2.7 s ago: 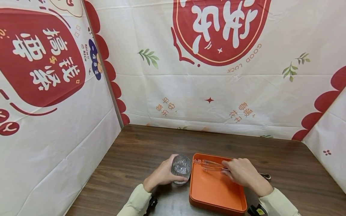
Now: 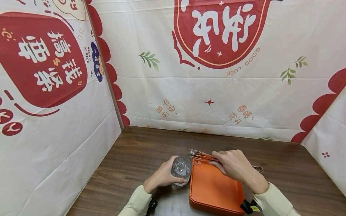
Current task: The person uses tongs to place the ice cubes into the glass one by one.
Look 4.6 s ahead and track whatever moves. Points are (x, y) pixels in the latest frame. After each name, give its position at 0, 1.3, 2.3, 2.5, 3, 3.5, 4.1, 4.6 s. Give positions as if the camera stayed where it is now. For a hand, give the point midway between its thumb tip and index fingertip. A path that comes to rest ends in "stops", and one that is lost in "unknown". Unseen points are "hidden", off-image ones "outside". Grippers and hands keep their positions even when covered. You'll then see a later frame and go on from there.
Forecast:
metal tongs: (224, 161) (218, 161) (216, 162) (216, 162) (220, 163) (224, 164) (231, 165) (231, 168)
clear ice cube: (192, 153) (186, 154) (183, 163) hidden hidden hidden hidden hidden
right hand: (219, 163) (213, 163) (212, 164) (213, 164) (213, 164) (219, 166) (226, 166) (227, 169)

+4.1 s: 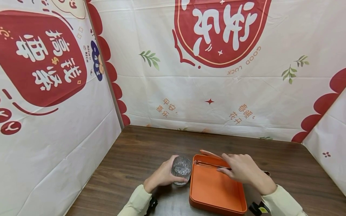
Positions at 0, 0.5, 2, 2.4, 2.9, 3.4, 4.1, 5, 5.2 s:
metal tongs: (231, 165) (231, 168) (225, 169) (225, 170) (226, 169) (229, 167) (232, 164) (230, 162) (228, 161)
clear ice cube: (200, 163) (200, 163) (198, 165) (196, 168) (196, 166) (198, 165) (199, 161) (195, 158) (192, 157)
right hand: (226, 166) (227, 169) (222, 172) (221, 173) (222, 172) (225, 170) (228, 167) (226, 163) (224, 163)

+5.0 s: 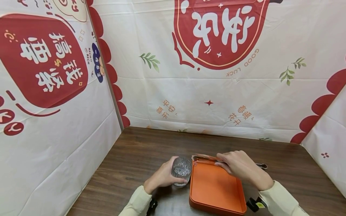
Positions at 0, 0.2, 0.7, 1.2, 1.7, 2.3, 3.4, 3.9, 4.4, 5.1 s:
metal tongs: (229, 162) (227, 161) (223, 161) (222, 160) (221, 160) (221, 160) (225, 161) (227, 162) stops
clear ice cube: (195, 158) (192, 157) (188, 156) (186, 156) (185, 156) (184, 168) hidden hidden hidden hidden
right hand: (225, 164) (224, 163) (220, 163) (219, 163) (218, 162) (217, 163) (219, 163) (221, 164) (222, 165) (223, 168)

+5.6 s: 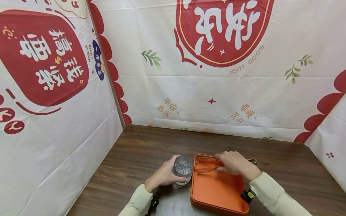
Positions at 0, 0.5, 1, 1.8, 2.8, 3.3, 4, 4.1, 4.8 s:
metal tongs: (225, 164) (225, 165) (224, 167) (225, 168) (229, 164) (231, 161) (232, 156) (231, 156) (226, 154)
clear ice cube: (197, 162) (196, 164) (196, 168) (196, 170) (198, 164) (199, 160) (197, 154) (196, 154) (190, 152)
right hand: (222, 167) (221, 170) (221, 172) (221, 172) (225, 168) (227, 165) (228, 160) (227, 159) (223, 158)

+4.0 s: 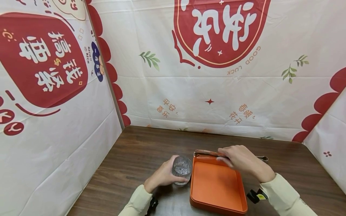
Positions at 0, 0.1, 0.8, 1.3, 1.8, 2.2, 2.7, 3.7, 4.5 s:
metal tongs: (230, 156) (230, 156) (224, 154) (221, 155) (220, 156) (222, 157) (230, 157) (251, 155) (254, 159)
clear ice cube: (196, 154) (195, 154) (189, 152) (187, 153) (186, 154) (183, 167) hidden hidden hidden
right hand: (226, 159) (225, 159) (221, 157) (218, 158) (218, 159) (219, 160) (226, 159) (248, 153) (256, 159)

